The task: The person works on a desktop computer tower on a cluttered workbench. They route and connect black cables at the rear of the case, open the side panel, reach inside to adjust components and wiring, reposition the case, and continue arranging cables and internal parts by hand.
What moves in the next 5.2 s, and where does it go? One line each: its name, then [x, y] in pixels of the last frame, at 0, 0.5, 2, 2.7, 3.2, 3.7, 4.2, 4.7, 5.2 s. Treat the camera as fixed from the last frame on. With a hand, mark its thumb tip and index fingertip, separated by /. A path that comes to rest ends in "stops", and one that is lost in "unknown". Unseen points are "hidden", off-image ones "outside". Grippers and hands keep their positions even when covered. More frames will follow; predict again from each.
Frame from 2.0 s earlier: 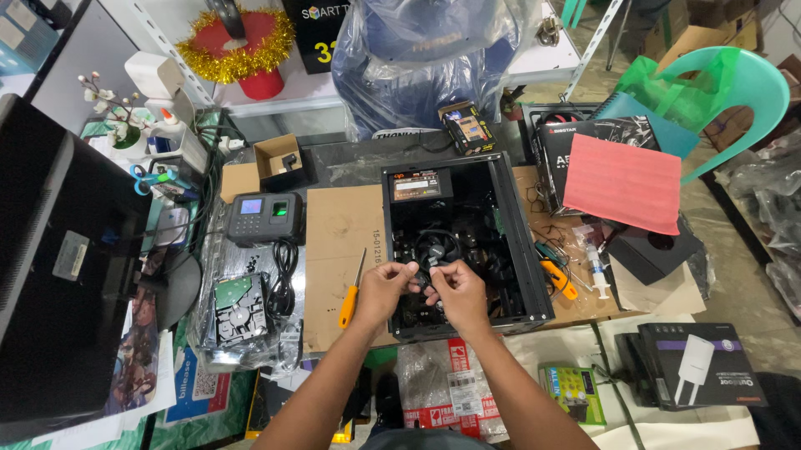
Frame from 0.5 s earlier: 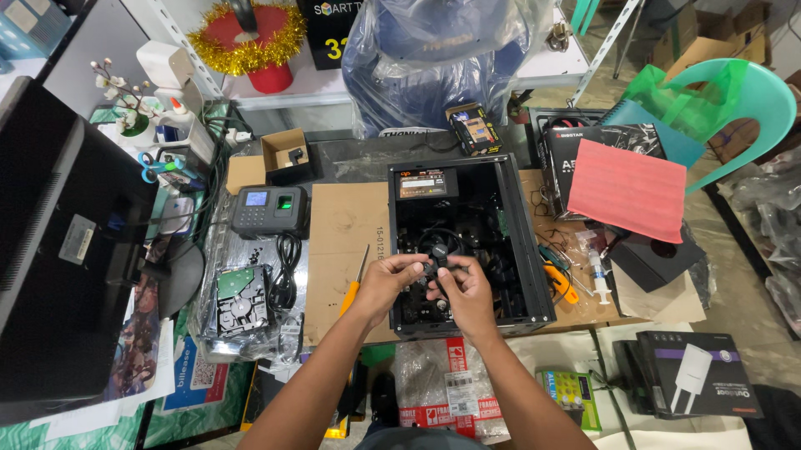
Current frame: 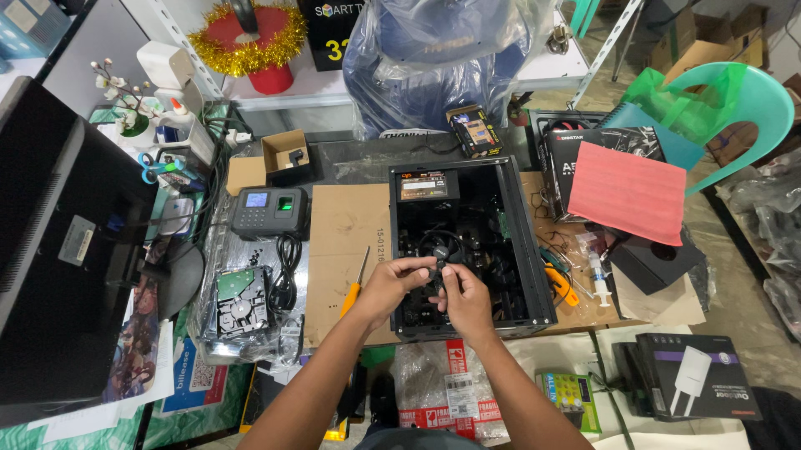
black computer tower case: [467, 247] [467, 247] [459, 234] [454, 208] [452, 213] [425, 171] [414, 146] [447, 150] [481, 183]
black cable with connector: [437, 274] [431, 271] [440, 269] [446, 274] [449, 293] [429, 281] [399, 276] [402, 263] [428, 258]
left hand: [426, 272]/[433, 260] [423, 271]/[428, 258] [401, 302]/[388, 277] [403, 227]/[403, 213] [437, 193]/[448, 156] [414, 160]/[423, 123] [400, 154]/[417, 116] [427, 162]/[457, 125] [460, 160]/[429, 116]
right hand: [445, 270]/[435, 268] [450, 268]/[447, 264] [447, 263]/[444, 266] [439, 285]/[444, 284] [443, 311]/[444, 313] [425, 282]/[423, 282] [399, 279]/[393, 279] [405, 258]/[408, 253] [424, 258]/[425, 251]

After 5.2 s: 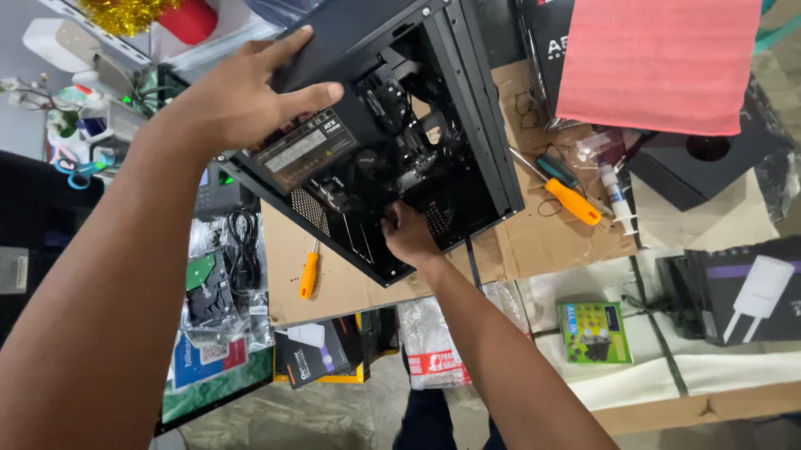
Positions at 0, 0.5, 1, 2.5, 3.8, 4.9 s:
black computer tower case: [382, 125] [392, 148] [386, 139] [369, 162] [357, 165] [343, 173]
black cable with connector: [389, 215] [402, 239] [396, 234] [393, 239] [384, 239] [383, 241]
left hand: [338, 99]/[300, 31] [371, 170]/[323, 80] [330, 128]/[297, 57] [338, 136]/[319, 96] [313, 123]/[299, 110] [302, 124]/[298, 127]
right hand: [382, 216]/[386, 207] [396, 235]/[398, 230] [395, 237]/[389, 225] [389, 237]/[392, 240] [384, 237]/[382, 236] [387, 242]/[384, 241]

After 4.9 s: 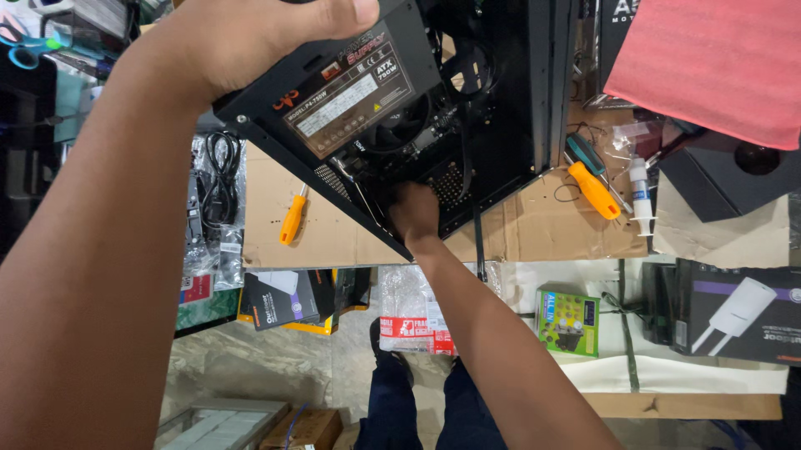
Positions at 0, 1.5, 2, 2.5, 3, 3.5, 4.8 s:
black computer tower case: [403, 100] [400, 87] [396, 60] [394, 62] [393, 70] [400, 73] [397, 75]
black cable with connector: [390, 198] [390, 194] [387, 181] [388, 179] [432, 180] [437, 177] [410, 216]
left hand: [365, 24]/[348, 33] outside/[314, 8] outside outside outside outside outside
right hand: [395, 199]/[391, 197] [393, 194]/[393, 197] [390, 184]/[391, 186] [390, 184]/[390, 186] [422, 178]/[417, 175] [427, 174]/[435, 168] [404, 224]/[405, 216]

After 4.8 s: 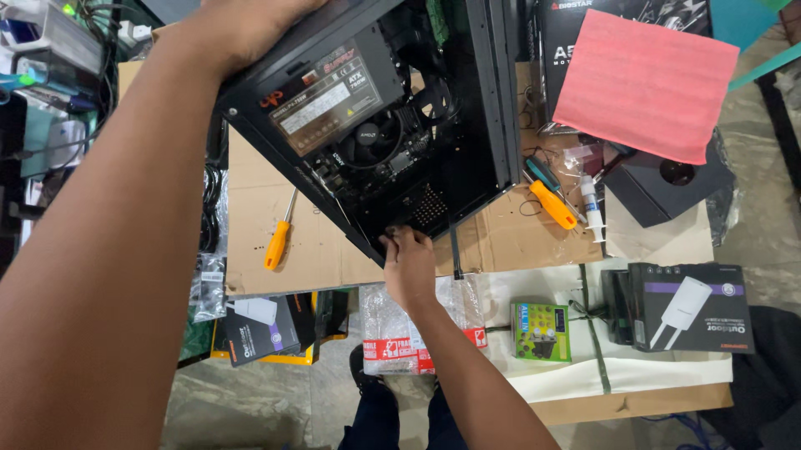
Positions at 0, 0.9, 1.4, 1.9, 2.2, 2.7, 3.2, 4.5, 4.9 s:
black computer tower case: [382, 106] [383, 127] [383, 138] [387, 126] [369, 117] [339, 97] [357, 109] [370, 136] [337, 113]
black cable with connector: [393, 233] [383, 241] [387, 241] [410, 221] [400, 219] [397, 220] [396, 227] [397, 241] [390, 228]
right hand: [388, 240]/[389, 233] [373, 243]/[383, 236] [384, 243]/[380, 227] [411, 226]/[409, 213] [399, 226]/[401, 220] [399, 228]/[407, 219] [401, 235]/[401, 223] [402, 236]/[406, 232] [389, 228]/[397, 230]

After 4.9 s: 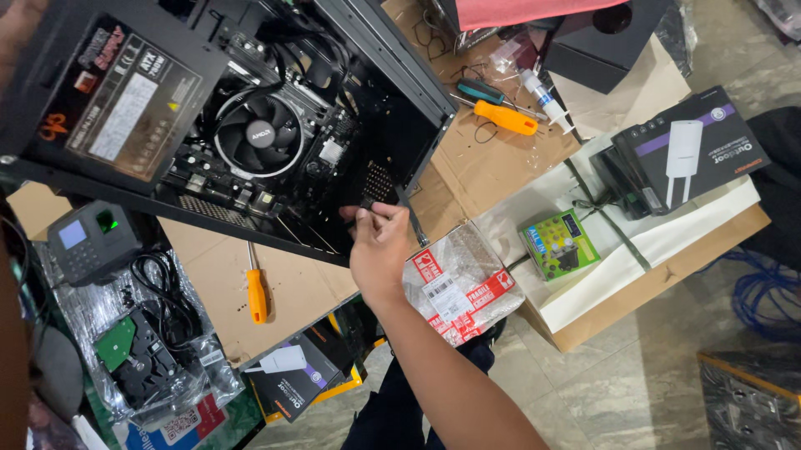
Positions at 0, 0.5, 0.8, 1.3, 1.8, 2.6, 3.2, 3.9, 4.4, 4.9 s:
black cable with connector: [364, 210] [366, 209] [365, 214] [362, 215] [365, 216] [365, 217] [362, 214] [371, 214] [376, 224] [381, 228]
left hand: [72, 1]/[106, 37] outside/[82, 23] outside/[83, 34] outside/[66, 45] outside/[72, 45] outside/[78, 30] [57, 13]/outside [88, 3]/[80, 0] [193, 74]/[110, 19] [236, 101]/[123, 26]
right hand: [363, 210]/[373, 208] [367, 215]/[369, 210] [365, 218]/[370, 215] [363, 219]/[369, 218] [365, 221]/[371, 221] [364, 219]/[371, 219] [358, 217]/[369, 215] [377, 218]/[377, 210] [382, 228]/[384, 220] [385, 231]/[388, 223]

